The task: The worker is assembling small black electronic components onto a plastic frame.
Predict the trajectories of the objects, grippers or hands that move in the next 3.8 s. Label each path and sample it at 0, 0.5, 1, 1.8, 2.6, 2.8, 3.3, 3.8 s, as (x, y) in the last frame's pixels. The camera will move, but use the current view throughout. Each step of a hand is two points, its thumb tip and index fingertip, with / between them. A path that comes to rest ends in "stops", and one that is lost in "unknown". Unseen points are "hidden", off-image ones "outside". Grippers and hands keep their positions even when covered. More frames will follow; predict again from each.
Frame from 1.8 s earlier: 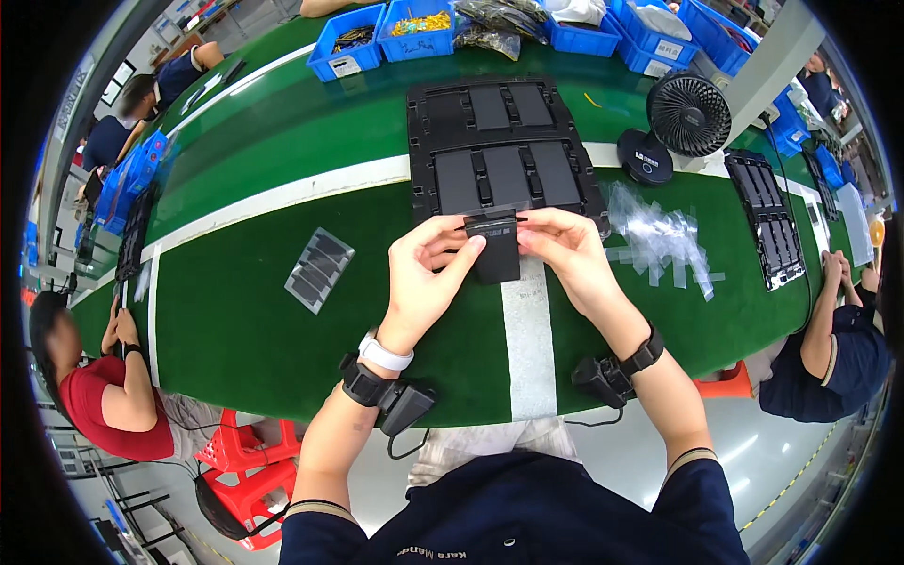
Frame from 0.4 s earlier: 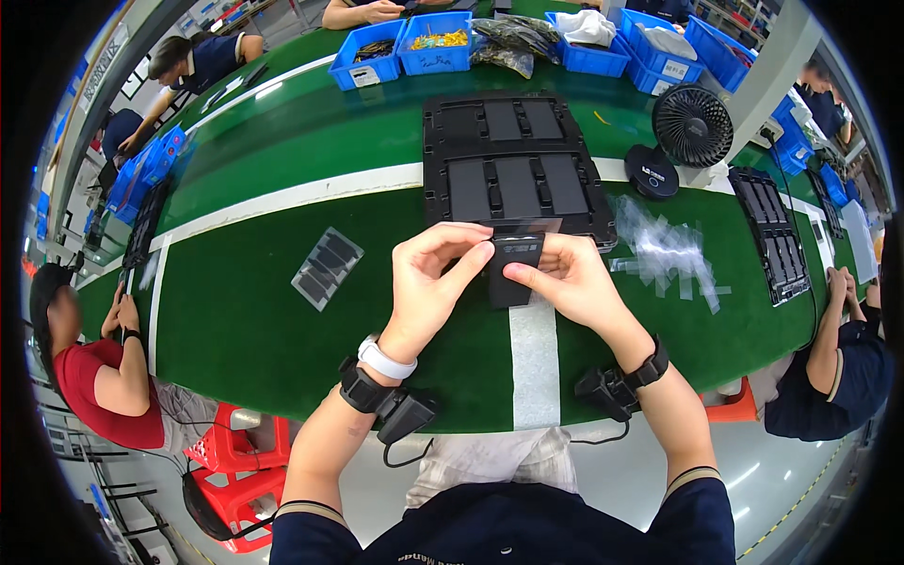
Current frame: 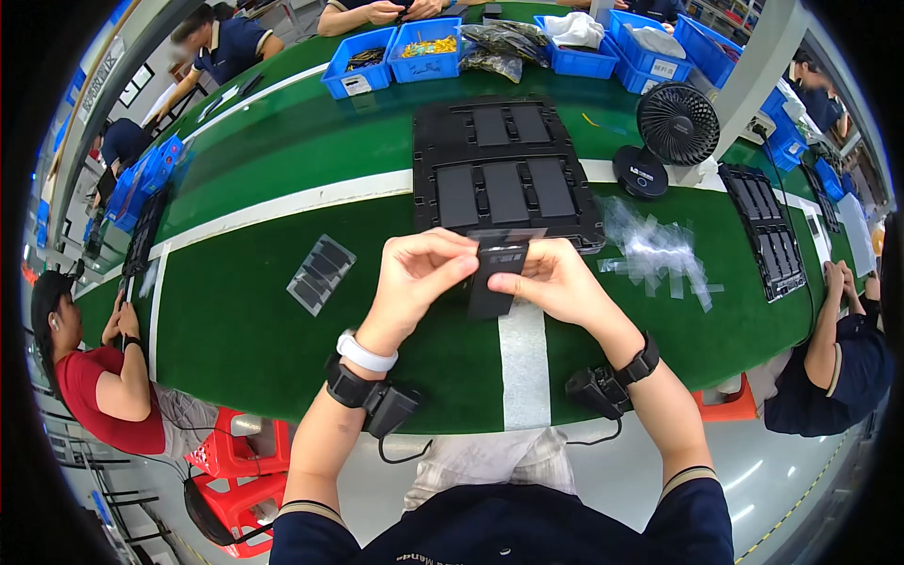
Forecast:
flat black battery: (496, 280) (494, 277) (469, 258) (490, 261) (480, 265) (483, 271) (499, 268) (504, 280)
clear backing strip: (508, 234) (510, 235) (486, 348) stops
left hand: (471, 265)/(475, 249) (483, 262)/(480, 259) (469, 242)/(464, 238) (486, 259)/(508, 254) (479, 256)/(486, 270) (481, 261)/(480, 276) (482, 242)/(501, 285) (490, 250)/(500, 229)
right hand: (491, 283)/(480, 265) (485, 283)/(479, 264) (503, 326)/(525, 307) (511, 247)/(507, 208) (510, 241)/(515, 266) (508, 255)/(520, 288) (510, 275)/(508, 255) (505, 273)/(495, 230)

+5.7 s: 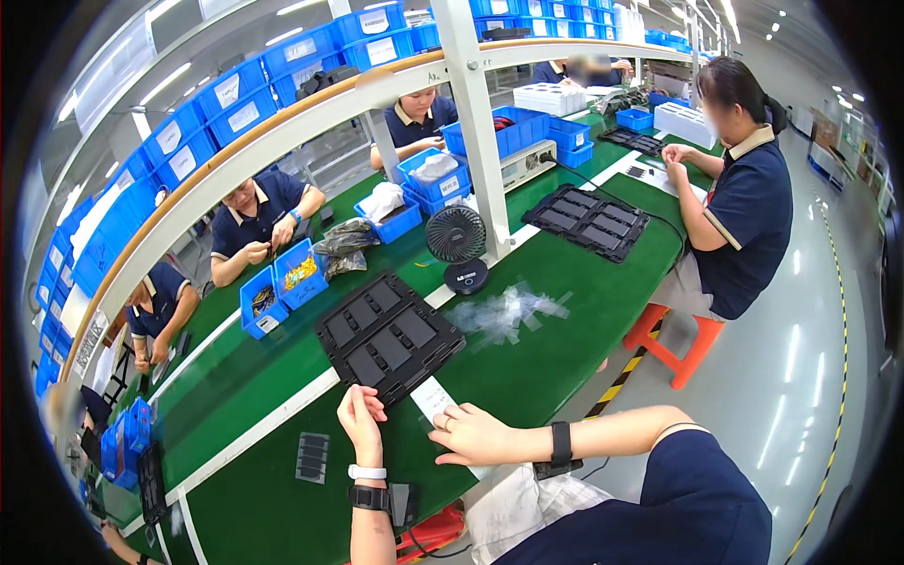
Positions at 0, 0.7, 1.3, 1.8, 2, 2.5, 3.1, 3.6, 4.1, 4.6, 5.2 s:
clear backing strip: hidden (452, 430) (543, 288) (529, 310) hidden hidden hidden hidden hidden hidden hidden
clear sheet with black adhesive strips: (312, 458) (312, 458) (312, 458) (312, 458) (312, 458) (312, 458) (312, 458) (312, 458) (324, 453) (315, 459) (425, 434)
right hand: (442, 460)/(442, 439) (448, 458)/(439, 445) (587, 345)/(582, 300) (541, 324)/(541, 300) (517, 355)/(506, 325) (547, 367)/(544, 348) stops

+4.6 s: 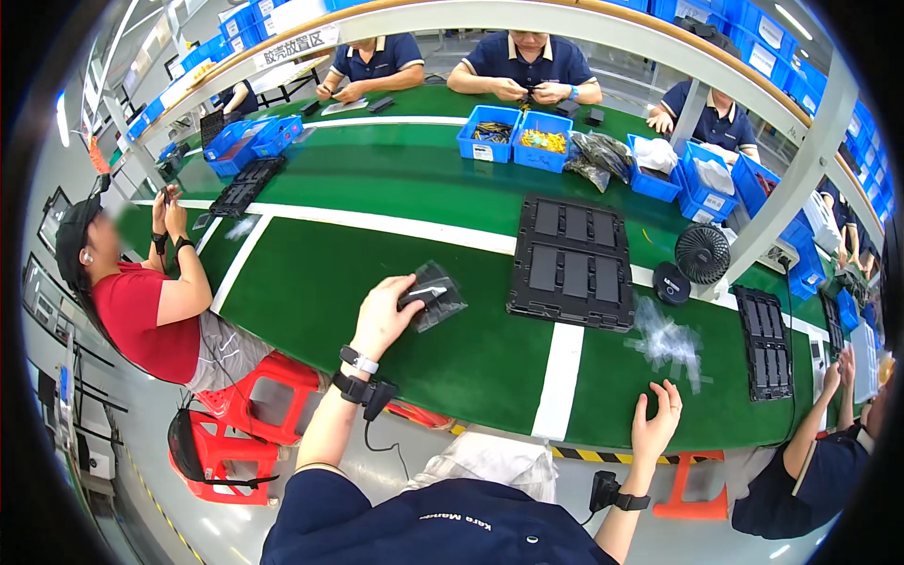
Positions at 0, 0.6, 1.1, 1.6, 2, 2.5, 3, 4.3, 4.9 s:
clear sheet with black adhesive strips: (425, 290) (537, 361) (552, 382) (542, 379) (532, 371) stops
clear backing strip: hidden hidden (569, 385) (600, 377) (748, 418) hidden hidden hidden hidden
left hand: (420, 302)/(412, 276) (522, 382)/(534, 343) (555, 396)/(560, 381) (535, 381)/(547, 359) (461, 360)/(464, 345) (438, 358)/(435, 349) (437, 357)/(434, 350) unknown

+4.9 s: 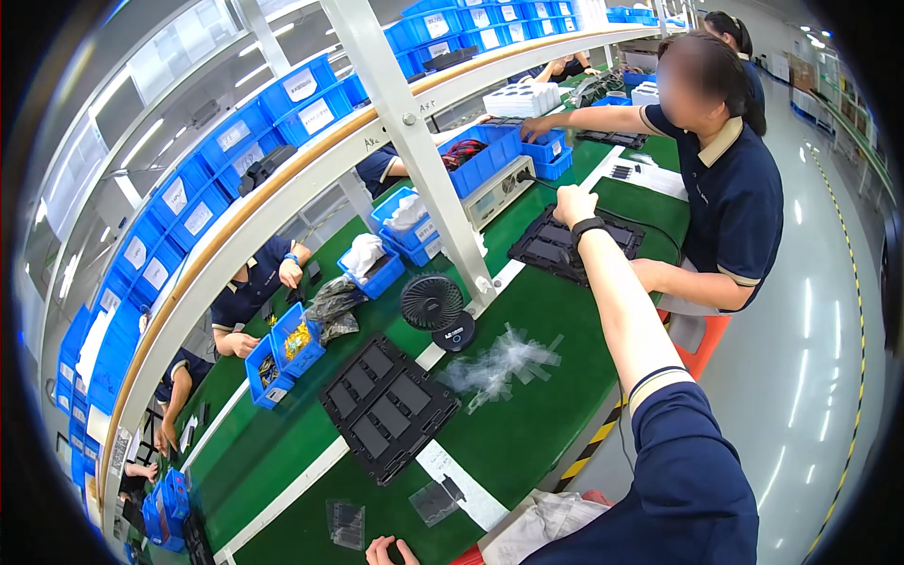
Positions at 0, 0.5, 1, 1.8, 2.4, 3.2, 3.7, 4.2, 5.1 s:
stack of black adhesive strip sheets: hidden hidden (561, 147) (527, 294) (416, 513) (343, 516) (338, 526) stops
right hand: (560, 210)/(562, 203) (564, 211)/(565, 205) (567, 161)/(586, 173) (537, 290)/(545, 254) (460, 491)/(428, 478) (522, 477)/(504, 469) (498, 496)/(477, 473) (490, 481)/(479, 461) (491, 537)/(468, 528)

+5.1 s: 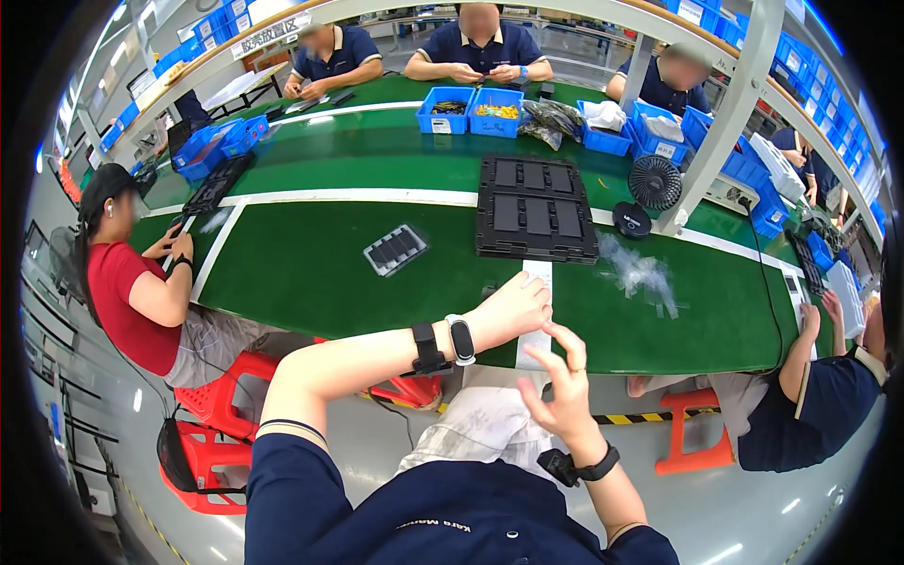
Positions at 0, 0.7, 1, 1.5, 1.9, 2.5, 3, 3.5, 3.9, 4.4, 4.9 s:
left hand: (532, 319)/(532, 313) (512, 247)/(518, 231) (509, 257)/(515, 235) (510, 251)/(500, 214) (511, 250)/(492, 213) stops
right hand: (514, 380)/(519, 350) (541, 255)/(539, 226) (534, 257)/(533, 233) (553, 241)/(575, 213) (551, 244)/(574, 218) (551, 244)/(570, 224) (552, 244)/(571, 224) (550, 243)/(573, 219) (551, 243)/(571, 223) (552, 243)/(574, 220) (551, 238)/(576, 208)

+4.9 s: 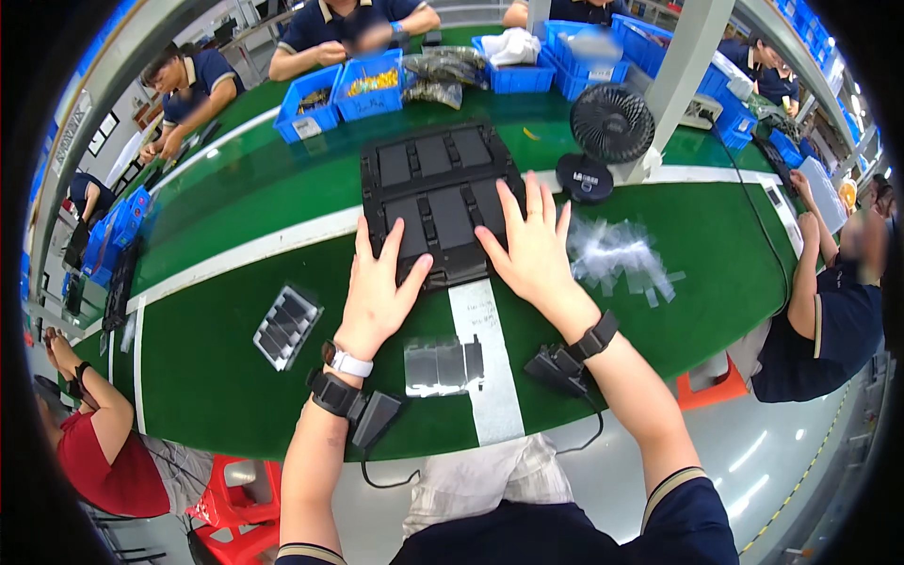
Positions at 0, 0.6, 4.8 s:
right hand: (482, 231)/(505, 180) (470, 242)/(481, 196) (472, 246)/(484, 201)

